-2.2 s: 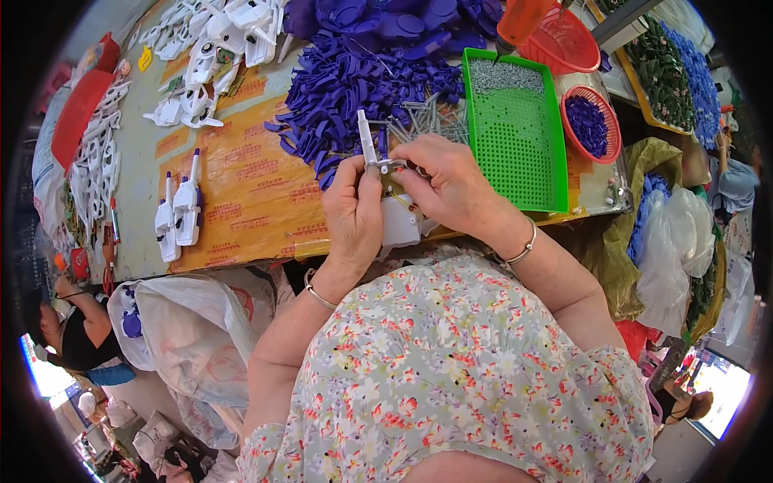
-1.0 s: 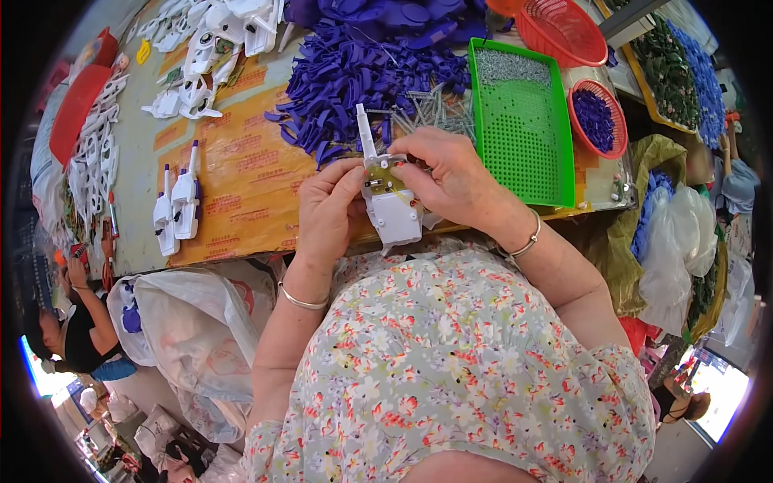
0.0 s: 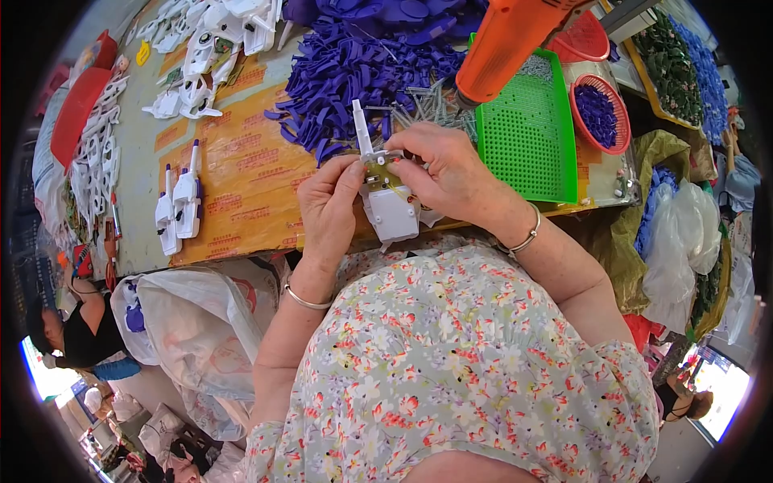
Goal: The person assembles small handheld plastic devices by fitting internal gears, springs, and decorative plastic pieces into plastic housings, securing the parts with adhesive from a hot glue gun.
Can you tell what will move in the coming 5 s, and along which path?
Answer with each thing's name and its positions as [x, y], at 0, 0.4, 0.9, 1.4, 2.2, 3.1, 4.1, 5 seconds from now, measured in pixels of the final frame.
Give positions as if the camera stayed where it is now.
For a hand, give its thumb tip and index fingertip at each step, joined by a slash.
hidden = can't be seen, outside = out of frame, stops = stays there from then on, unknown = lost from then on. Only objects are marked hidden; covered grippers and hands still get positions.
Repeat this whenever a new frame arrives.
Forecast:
white housing half with circuit board: [386, 196] [385, 196] [384, 193] [380, 195] [336, 210] [370, 187] [374, 187] [348, 128]
left hand: [357, 166]/[368, 164] [358, 166]/[367, 164] [349, 167]/[365, 160] [345, 169]/[363, 158] [319, 192]/[332, 180] [352, 163]/[371, 151] [360, 163]/[376, 155] [410, 139]/[409, 143]
right hand: [400, 164]/[396, 157] [397, 166]/[394, 157] [398, 163]/[392, 154] [393, 163]/[387, 154] [360, 133]/[361, 135] [411, 111]/[403, 110] [416, 75]/[423, 88] [418, 99]/[422, 118]

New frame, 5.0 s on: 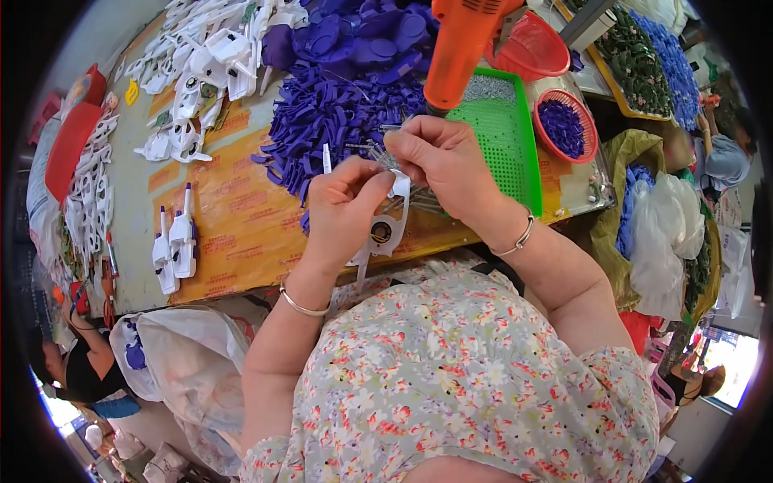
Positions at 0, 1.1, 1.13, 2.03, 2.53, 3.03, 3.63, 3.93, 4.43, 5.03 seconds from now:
white housing half with circuit board: [329, 167] [329, 167] [329, 167] [329, 167] [329, 167] [354, 229] [374, 246] [373, 236] [371, 246] [376, 249]
thin metal spring: [389, 130] [383, 175] [382, 175] [396, 195] [423, 139] [383, 157] [379, 166] [383, 164] [365, 186] [362, 199]
left hand: [387, 175]/[386, 178] [370, 191]/[375, 202] [371, 192]/[375, 202] [386, 205]/[376, 212] [332, 142]/[320, 130] [349, 217]/[329, 183] [375, 230]/[375, 205] [374, 212]/[377, 185] [357, 193]/[378, 195] [358, 198]/[377, 193]
right hand: [391, 138]/[395, 154] [398, 176]/[394, 172] [397, 177]/[394, 174] [405, 172]/[409, 199] [433, 154]/[426, 159] [385, 173]/[377, 171] [381, 175]/[375, 163] [383, 169]/[378, 160] [365, 187]/[367, 191] [362, 186]/[366, 190]

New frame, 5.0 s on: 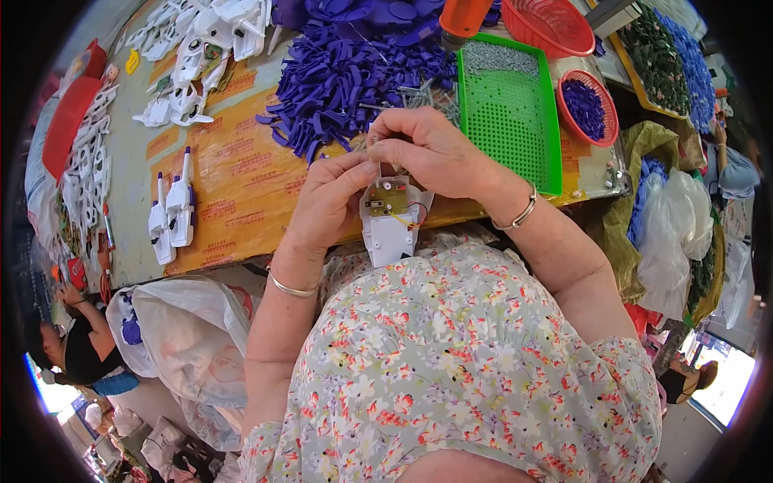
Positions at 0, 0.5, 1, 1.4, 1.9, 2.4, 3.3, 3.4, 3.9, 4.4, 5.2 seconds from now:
white housing half with circuit board: [388, 217] [386, 217] [389, 217] [389, 217] [385, 217] [383, 213] [388, 201] stops
orange electric screwdriver: [465, 17] [465, 17] [465, 17] [465, 17] [465, 17] [488, 29] [548, 39] [545, 38] [541, 38] [535, 34] [476, 53]
left hand: [369, 163]/[390, 159] [363, 164]/[383, 158] [360, 165]/[384, 156] [360, 165]/[384, 156] [362, 165]/[381, 171] [356, 163]/[374, 170] [352, 152]/[367, 162] [352, 152]/[367, 162] [353, 154]/[366, 162] [353, 152]/[368, 162] [357, 144]/[373, 155]
right hand: [375, 150]/[379, 155] [370, 148]/[371, 152] [364, 150]/[367, 154] [362, 152]/[368, 155] [434, 89]/[455, 62] outside [511, 42]/[513, 39] [508, 38]/[508, 37] [504, 39]/[504, 41] [499, 40]/[498, 40] [338, 133]/[371, 104]

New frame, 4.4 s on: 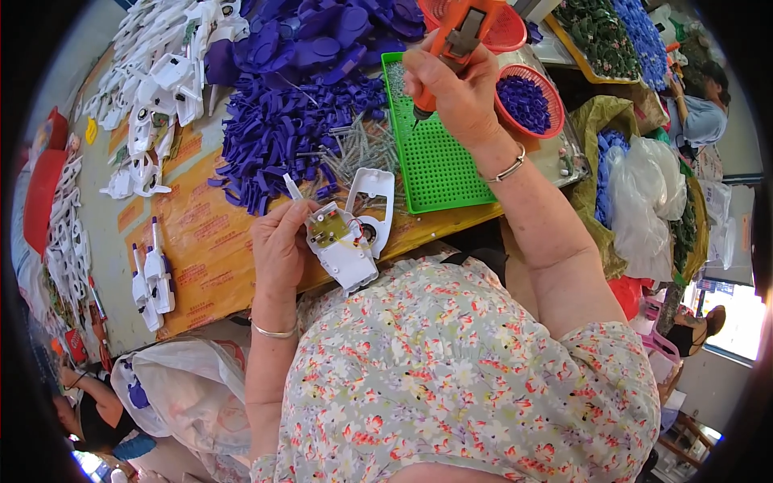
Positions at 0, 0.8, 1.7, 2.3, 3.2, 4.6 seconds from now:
white housing half with circuit board: [338, 244] [344, 246] [348, 248] [345, 248] [285, 238] [299, 229]
orange electric screwdriver: [457, 40] [367, 92] [354, 100] [358, 74] [419, 9] [419, 9]
left hand: [299, 201]/[316, 207] [301, 192]/[318, 201] [313, 199]/[328, 204] [319, 214]/[333, 203] [274, 233]/[280, 206] [305, 238]/[298, 191]
right hand: [411, 62]/[412, 61] [256, 215]/[288, 170] [260, 218]/[277, 183] [338, 121]/[312, 59] [318, 124]/[311, 112] [312, 165]/[301, 163]

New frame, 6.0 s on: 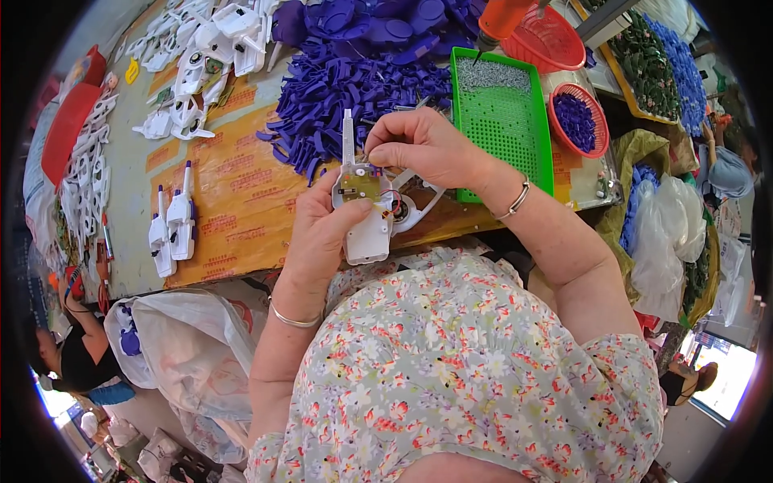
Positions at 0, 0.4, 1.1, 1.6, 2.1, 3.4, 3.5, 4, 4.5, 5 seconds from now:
white housing half with circuit board: [365, 213] [359, 210] [313, 187] [330, 192] [321, 159] [361, 187] [361, 188] [338, 176] [349, 188] [355, 189]
white housing cover with round speaker: [413, 200] [413, 200] [391, 184] [430, 187] [359, 198] [394, 175] [396, 172] [364, 173] [368, 179] [373, 178]
small purple plastic knob: [372, 165] [368, 167] [331, 158] [352, 154] hidden hidden hidden hidden hidden hidden
left hand: [368, 203]/[370, 172] [362, 203]/[365, 168] [325, 199]/[317, 152] [334, 202]/[333, 154] [332, 167]/[324, 140] [354, 167]/[354, 149] [355, 168]/[355, 149] [360, 169]/[352, 146] [350, 173]/[347, 146] [349, 187]/[352, 146]
right hand: [371, 158]/[367, 159] [365, 157]/[361, 158] [425, 188]/[422, 185] [447, 163]/[428, 162] [372, 224]/[365, 155] [397, 203]/[372, 147] [396, 193]/[376, 139] [362, 208]/[379, 140] [374, 221]/[390, 143] [377, 214]/[389, 143]

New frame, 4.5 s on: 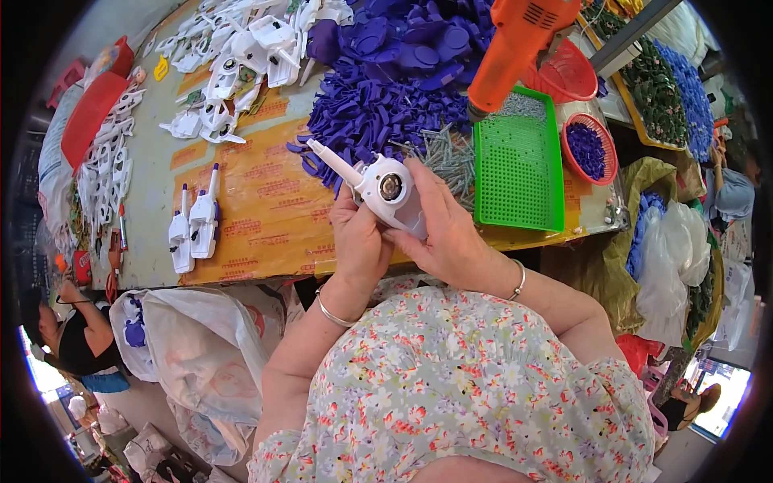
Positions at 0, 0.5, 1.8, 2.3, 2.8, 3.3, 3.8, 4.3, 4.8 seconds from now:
white housing half with circuit board: [376, 203] [380, 204] [394, 206] [394, 203] [395, 209] [395, 207] [400, 194] [399, 198] [404, 192]
white housing cover with round speaker: [396, 196] [401, 195] [416, 193] [416, 192] [415, 195] [415, 194] [426, 183] [424, 186] [429, 180]
curved purple plastic button: hidden hidden hidden hidden hidden hidden [349, 212] [355, 200] [361, 189]
left hand: [377, 189]/[375, 164] [375, 203]/[380, 164] [373, 207]/[355, 173] [386, 204]/[374, 178] [379, 200]/[378, 189] [378, 202]/[375, 189] [307, 211]/[308, 204] [352, 198]/[346, 188] [360, 197]/[357, 188]
right hand: [397, 236]/[417, 164] [399, 230]/[416, 163] [411, 224]/[420, 163] [411, 229]/[419, 167] [409, 228]/[419, 166] [408, 226]/[420, 165] [416, 215]/[430, 157] [417, 216]/[431, 157] [419, 213]/[437, 155]

